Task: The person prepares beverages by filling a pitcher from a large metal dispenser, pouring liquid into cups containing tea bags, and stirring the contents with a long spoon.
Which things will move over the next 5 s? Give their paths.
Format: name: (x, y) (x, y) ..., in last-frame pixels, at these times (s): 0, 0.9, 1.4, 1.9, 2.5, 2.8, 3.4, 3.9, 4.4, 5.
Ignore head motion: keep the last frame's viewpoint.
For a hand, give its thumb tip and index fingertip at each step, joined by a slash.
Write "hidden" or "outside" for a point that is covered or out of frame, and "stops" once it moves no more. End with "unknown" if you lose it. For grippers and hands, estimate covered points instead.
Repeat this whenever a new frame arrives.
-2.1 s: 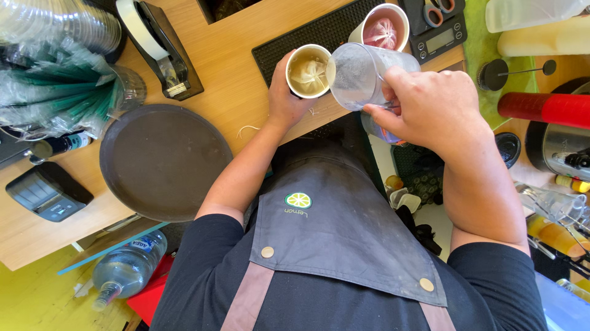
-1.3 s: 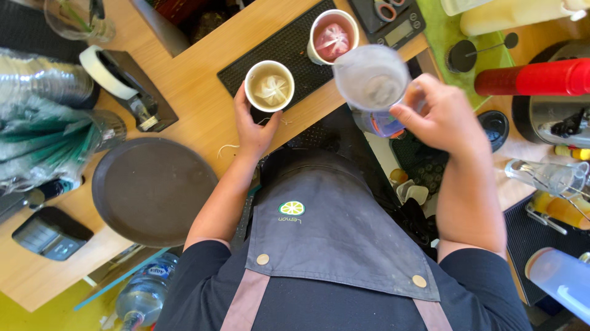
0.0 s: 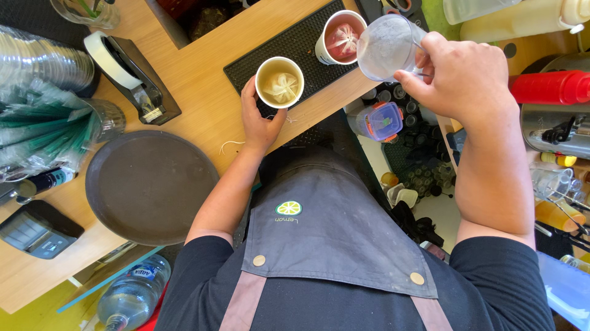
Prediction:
clear plastic measuring pitcher: (391, 49) (318, 89) (352, 83) (538, 134) outside outside outside outside outside hidden
long twisted metal bar spoon with fork end: hidden hidden hidden hidden (535, 150) (554, 175) outside (491, 162) (443, 56) (482, 21)
left hand: (283, 103)/(259, 76) (285, 103)/(260, 75) (287, 105)/(255, 74) (352, 168)/(352, 175) (421, 192)/(433, 197) (430, 176)/(440, 172) (427, 180)/(437, 181) (351, 144)/(356, 125) (364, 78)/(328, 33) (377, 63)/(357, 22)
right hand: (400, 76)/(427, 66) (340, 111)/(362, 89) (353, 113)/(374, 97) (490, 147)/(483, 154) (475, 155)/(500, 141) (566, 165)/(578, 161) outside (528, 184)/(512, 167) (463, 65)/(454, 55) (502, 17)/(496, 15)

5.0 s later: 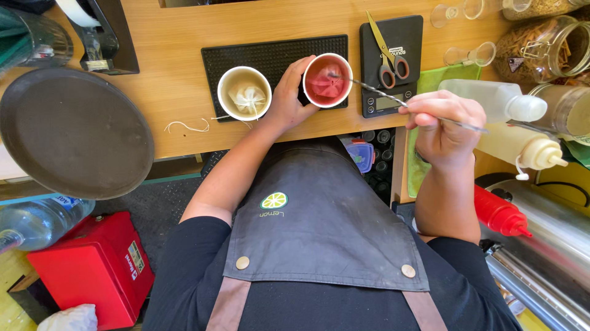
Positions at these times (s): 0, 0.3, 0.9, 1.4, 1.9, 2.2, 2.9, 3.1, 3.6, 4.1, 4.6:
long twisted metal bar spoon with fork end: (406, 104) (382, 86) (405, 97) (393, 121) (401, 102) (359, 88) (393, 71) (405, 102) (396, 119) (404, 103) (340, 78)
right hand: (411, 111)/(411, 106) (380, 86)/(386, 86) (419, 101)/(415, 95) (403, 132)/(403, 124) (411, 107)/(406, 102) (355, 87)/(360, 88) (389, 59)/(386, 72) (412, 97)/(404, 99) (402, 128)/(403, 119) (412, 111)/(408, 105) (338, 83)/(335, 83)

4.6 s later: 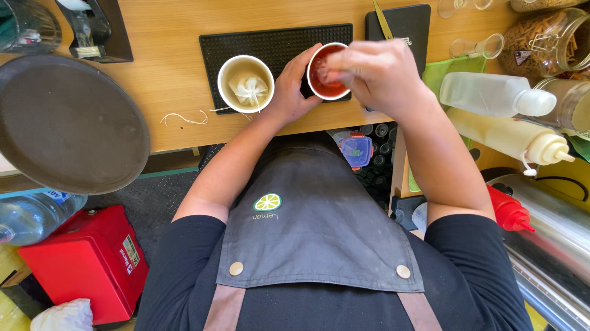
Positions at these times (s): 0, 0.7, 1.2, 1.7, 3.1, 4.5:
long twisted metal bar spoon with fork end: (339, 66) (419, 100) (399, 106) (425, 103) (420, 98) (413, 109)
right hand: (338, 70)/(335, 70) (429, 106)/(424, 96) (405, 115)/(404, 105) (440, 110)/(433, 102) (413, 109)/(423, 98) (399, 120)/(420, 114)

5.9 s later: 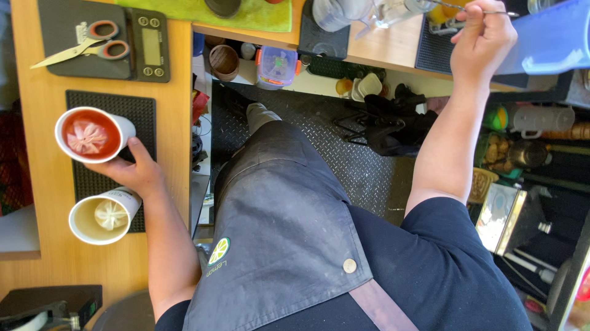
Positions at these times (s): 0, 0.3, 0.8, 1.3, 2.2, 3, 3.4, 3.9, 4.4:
long twisted metal bar spoon with fork end: (466, 9) (468, 55) (110, 131) (34, 130) (81, 122) (57, 121) (57, 139) (48, 67) (87, 110)
left hand: (132, 141)/(78, 151) (126, 127)/(64, 130) (135, 116)/(67, 107) (131, 114)/(65, 103) (237, 207)/(250, 180) (164, 141)/(135, 135) (139, 116)/(64, 108) (133, 116)/(67, 106) (133, 117)/(70, 107)
right hand: (482, 10)/(474, 10) (454, 49)/(450, 48) (114, 142)/(122, 121) (37, 142)/(35, 128) (81, 135)/(92, 110) (50, 123)/(60, 114) (69, 157)/(61, 159) (24, 71)/(56, 68) (94, 121)/(98, 93)

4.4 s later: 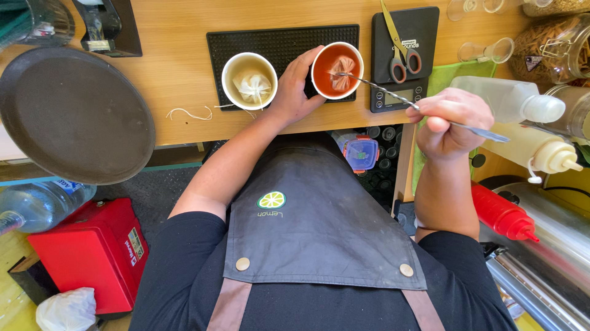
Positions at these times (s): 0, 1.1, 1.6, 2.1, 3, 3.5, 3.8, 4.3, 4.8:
long twisted metal bar spoon with fork end: (417, 107) (359, 79) (408, 56) (405, 108) (434, 108) (349, 62) (391, 49) (417, 115) (402, 102)
right hand: (429, 123)/(426, 105) (341, 90)/(355, 82) (407, 43)/(404, 56) (407, 121)/(411, 107) (432, 112)/(435, 107) (329, 68)/(340, 65) (392, 31)/(389, 46) (431, 134)/(427, 113) (400, 107)/(401, 103)

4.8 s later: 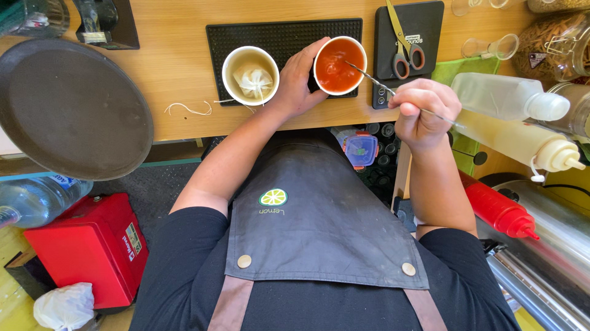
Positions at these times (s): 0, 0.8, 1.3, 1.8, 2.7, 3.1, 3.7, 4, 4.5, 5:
long twisted metal bar spoon with fork end: (401, 96) (397, 109) (418, 111) (401, 107) (408, 109) (399, 106) (289, 118) (231, 118) (190, 106) (225, 64)
left hand: (330, 88)/(326, 39) (331, 89)/(326, 39) (332, 88)/(327, 39) (331, 88)/(327, 39) (317, 122)/(299, 75) (256, 134)/(233, 118) (216, 98)/(178, 47) (214, 98)/(183, 51) stops
right hand: (399, 100)/(401, 97) (392, 119)/(399, 110) (423, 127)/(421, 111) (395, 117)/(401, 109) (407, 123)/(412, 110) (404, 121)/(405, 105) (313, 147)/(314, 120) (231, 128)/(244, 116) (183, 112)/(199, 108) (216, 50)/(231, 69)

